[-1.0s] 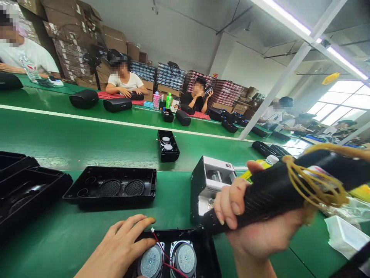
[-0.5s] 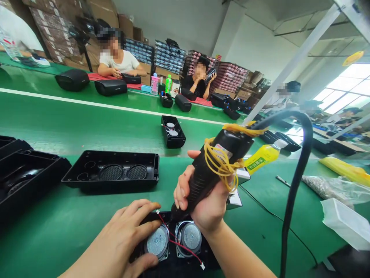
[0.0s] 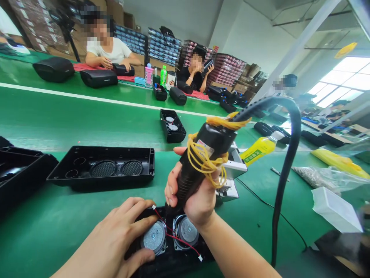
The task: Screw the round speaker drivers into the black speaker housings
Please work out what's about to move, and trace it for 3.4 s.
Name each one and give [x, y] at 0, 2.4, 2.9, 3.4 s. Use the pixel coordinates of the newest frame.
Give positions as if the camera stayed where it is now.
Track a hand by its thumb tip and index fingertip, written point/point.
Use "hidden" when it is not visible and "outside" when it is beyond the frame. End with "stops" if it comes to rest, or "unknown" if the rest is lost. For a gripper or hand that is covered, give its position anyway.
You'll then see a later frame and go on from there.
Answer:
black electric screwdriver with yellow bands: [199, 162] [324, 165] [312, 168] hidden
black speaker housing with two drivers: [171, 238] hidden [186, 224] hidden
right hand: [221, 167]/[177, 152] outside/[287, 148] outside/[277, 145] unknown

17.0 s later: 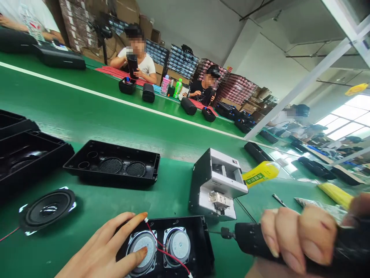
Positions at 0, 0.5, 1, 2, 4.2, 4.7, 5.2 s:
black electric screwdriver with yellow bands: hidden hidden [231, 256] outside [369, 243] [300, 247] [245, 250]

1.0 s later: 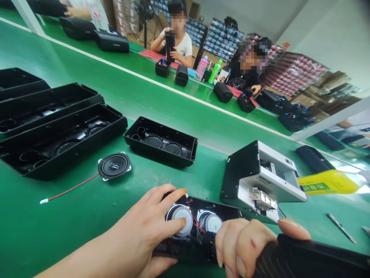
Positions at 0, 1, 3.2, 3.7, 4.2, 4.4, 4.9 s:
black electric screwdriver with yellow bands: [295, 261] [264, 274] hidden outside [348, 266] [331, 270] [280, 266]
black speaker housing with two drivers: [195, 228] [196, 227] hidden [207, 231] [203, 230] [202, 233] [199, 233]
right hand: [274, 234]/[263, 277] [258, 266]/outside unknown

